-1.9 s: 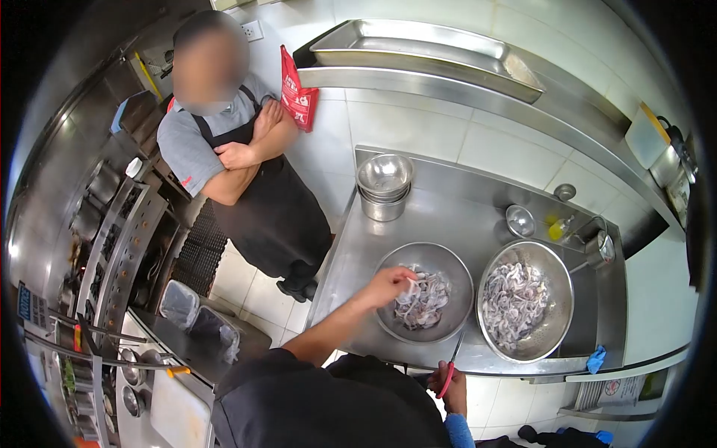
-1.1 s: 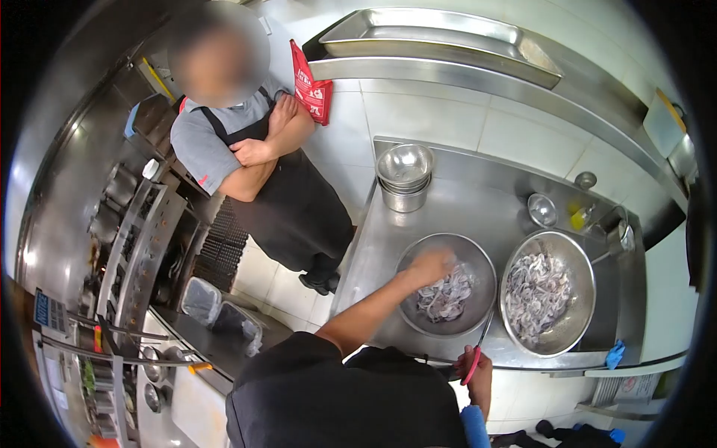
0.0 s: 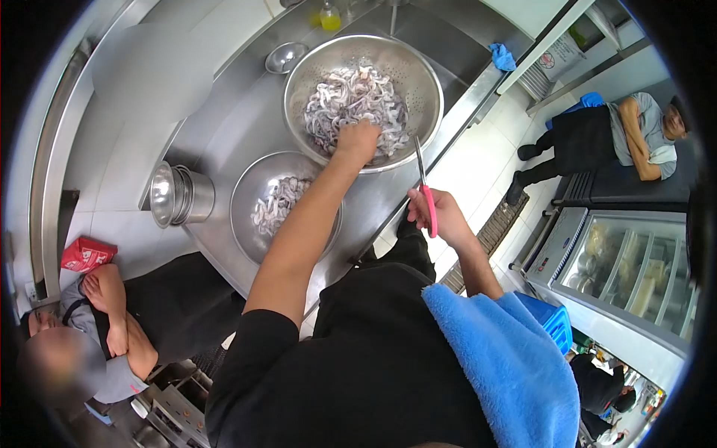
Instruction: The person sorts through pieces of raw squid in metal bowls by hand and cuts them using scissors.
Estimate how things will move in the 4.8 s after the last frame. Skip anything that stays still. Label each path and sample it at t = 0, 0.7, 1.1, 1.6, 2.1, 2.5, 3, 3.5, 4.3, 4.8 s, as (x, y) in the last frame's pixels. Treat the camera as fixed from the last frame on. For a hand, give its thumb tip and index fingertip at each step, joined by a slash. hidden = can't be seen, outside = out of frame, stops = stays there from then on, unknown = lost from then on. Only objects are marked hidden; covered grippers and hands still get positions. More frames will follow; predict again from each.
pink-handled scissors: (426, 190) (427, 196) (420, 198) (442, 207) (432, 197) (418, 205) (406, 215) (420, 215) (408, 211) (401, 215)
raw squid piece: hidden hidden hidden hidden (366, 110) (285, 148) hidden hidden hidden hidden
left hand: (371, 143)/(373, 137) (292, 158)/(283, 145) (310, 166)/(301, 149) (390, 148)/(393, 136) (366, 115)/(368, 106) (276, 158)/(274, 144) (356, 147)/(359, 136) (331, 131)/(337, 126) (328, 139)/(325, 131) (328, 122)/(313, 117)
right hand: (411, 190)/(413, 211) (414, 199)/(416, 218) (406, 200)/(410, 219) (430, 208)/(429, 226) (420, 197)/(423, 218) (406, 207)/(411, 227) (397, 220)/(406, 229) (408, 220)/(411, 236) (397, 216)/(403, 230) (390, 220)/(399, 236)

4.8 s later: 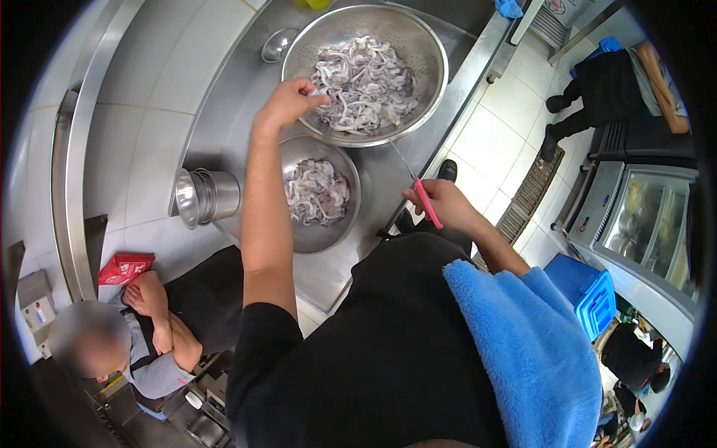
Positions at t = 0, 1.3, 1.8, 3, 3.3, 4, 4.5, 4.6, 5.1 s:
pink-handled scissors: (418, 185) (328, 166) (323, 171) (329, 185) (337, 195) (327, 211) (324, 212) (322, 211) (326, 196)
raw squid piece: (317, 94) (265, 122) (275, 141) (300, 195) hidden hidden hidden hidden hidden
raw squid piece: hidden hidden hidden hidden (284, 192) (285, 187) (282, 184) (284, 184) (305, 189)
left hand: (327, 101)/(312, 99) (252, 120)/(257, 113) (268, 147)/(264, 121) (303, 196)/(301, 182) (285, 201)/(282, 183) (283, 192)/(285, 181) (279, 187)/(281, 177) (281, 188)/(283, 177) (303, 193)/(301, 185)
right hand: (406, 192)/(419, 207) (317, 162)/(319, 198) (310, 173)/(320, 204) (323, 175)/(336, 215) (325, 188)/(344, 220) (317, 211)/(341, 239) (317, 210)/(339, 240) (313, 208)/(335, 240) (312, 201)/(333, 224)

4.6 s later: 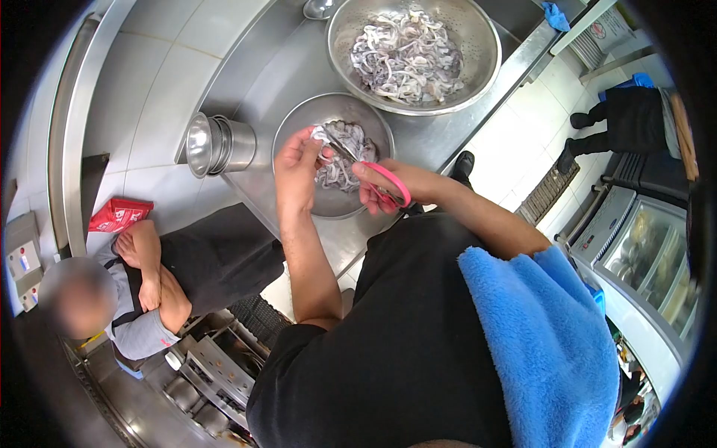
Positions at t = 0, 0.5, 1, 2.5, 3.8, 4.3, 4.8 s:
pink-handled scissors: (362, 169) (368, 155) (366, 162) (376, 169) (384, 165) (383, 168) (408, 154)
raw squid piece: (320, 136) (343, 145) (340, 153) (351, 155) hidden hidden hidden
left hand: (317, 139)/(320, 128) (339, 148)/(339, 140) (334, 149)/(344, 128) (355, 164)/(355, 172) (337, 134)/(320, 115) (322, 139)/(322, 128) (324, 115)/(320, 108)
right hand: (355, 164)/(369, 203) (354, 156)/(368, 187) (355, 167)/(378, 196) (364, 169)/(394, 203) (374, 160)/(395, 201) (379, 156)/(393, 203) (403, 145)/(411, 191)

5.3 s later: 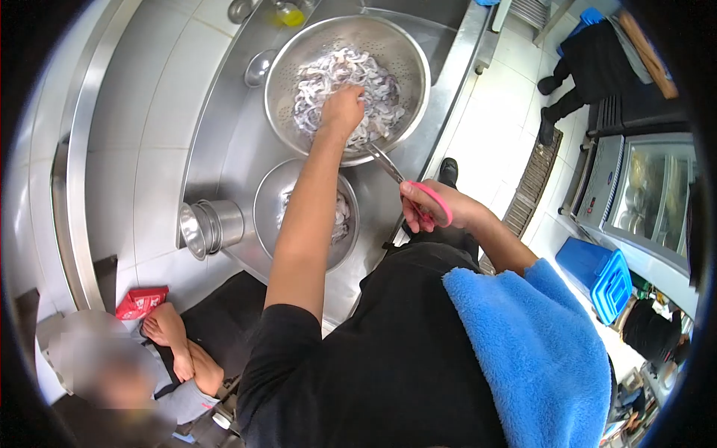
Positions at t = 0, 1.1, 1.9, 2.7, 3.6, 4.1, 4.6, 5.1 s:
pink-handled scissors: (408, 186) (398, 212) (399, 204) (315, 161) (308, 218) (312, 238) (326, 207) (310, 193)
raw squid piece: hidden (311, 133) (293, 107) (253, 112) (292, 185) (288, 227) hidden hidden
left hand: (362, 102)/(362, 92) (315, 135)/(305, 127) (287, 105)/(290, 100) (240, 107)/(251, 104) (277, 199)/(285, 184) (297, 231)/(304, 242) (300, 239)/(295, 230) (290, 234)/(266, 207)
right hand: (402, 180)/(416, 220) (388, 212)/(406, 246) (388, 206)/(405, 238) (317, 143)/(310, 191) (291, 223)/(319, 250) (296, 235)/(323, 267) (307, 204)/(336, 232) (306, 218)/(312, 211)

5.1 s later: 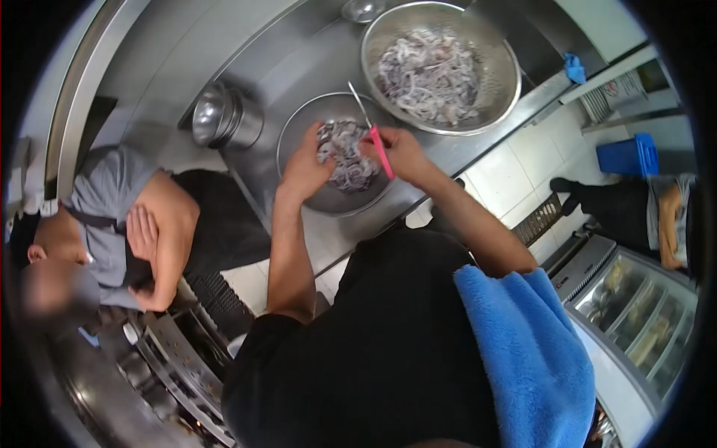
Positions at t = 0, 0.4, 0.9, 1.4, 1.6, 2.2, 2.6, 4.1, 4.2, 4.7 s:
pink-handled scissors: (373, 131) (336, 138) (355, 130) (362, 131) (361, 137) (362, 144) (342, 153) (531, 71) (526, 66) (494, 54)
raw squid piece: hidden hidden hidden hidden hidden hidden hidden hidden (427, 72) (425, 28)
left hand: (329, 159)/(319, 121) (335, 167)/(336, 120) (332, 160)/(340, 148) (335, 149)/(339, 150) (335, 151)/(334, 148) (322, 147)/(319, 142) (320, 156)/(313, 148) (433, 85)/(421, 83) (432, 76)/(420, 76) (425, 20)/(408, 20)
right hand: (358, 151)/(361, 149) (338, 148)/(340, 138) (354, 141)/(359, 136) (358, 146)/(368, 145) (358, 153)/(366, 152) (360, 156)/(368, 158) (354, 159)/(357, 153) (526, 79)/(523, 89) (521, 73)/(518, 82) (489, 65)/(487, 72)

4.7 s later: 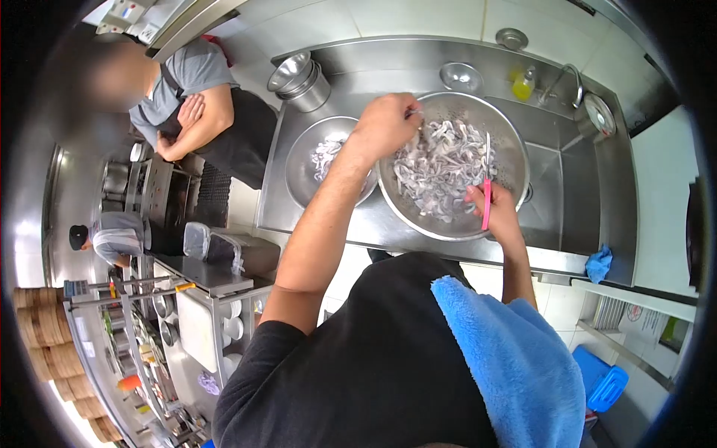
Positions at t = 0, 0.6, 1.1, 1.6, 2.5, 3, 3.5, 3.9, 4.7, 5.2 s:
pink-handled scissors: (487, 184) (478, 134) (474, 117) (468, 137) (295, 209) (272, 212) (286, 166) (297, 165) (310, 163) (337, 166)
raw squid piece: (419, 123) (440, 104) hidden hidden hidden hidden hidden hidden hidden hidden
raw squid piece: hidden hidden hidden hidden hidden (255, 152) (266, 134) (282, 151) (311, 162) hidden
left hand: (420, 117)/(414, 109) (439, 85)/(436, 79) (413, 129)/(411, 111) (447, 162)/(447, 145) (267, 170)/(269, 158) (250, 151)/(253, 140) (259, 134)/(260, 124) (278, 156)/(281, 141) (311, 167)/(314, 167) (314, 176)/(310, 172)
right hand: (470, 188)/(470, 194) (452, 141)/(461, 123) (455, 124)/(458, 118) (450, 146)/(451, 152) (285, 193)/(288, 206) (275, 202)/(262, 230) (292, 153)/(275, 186) (295, 156)/(288, 183) (313, 151)/(304, 183) (341, 154)/(331, 181)

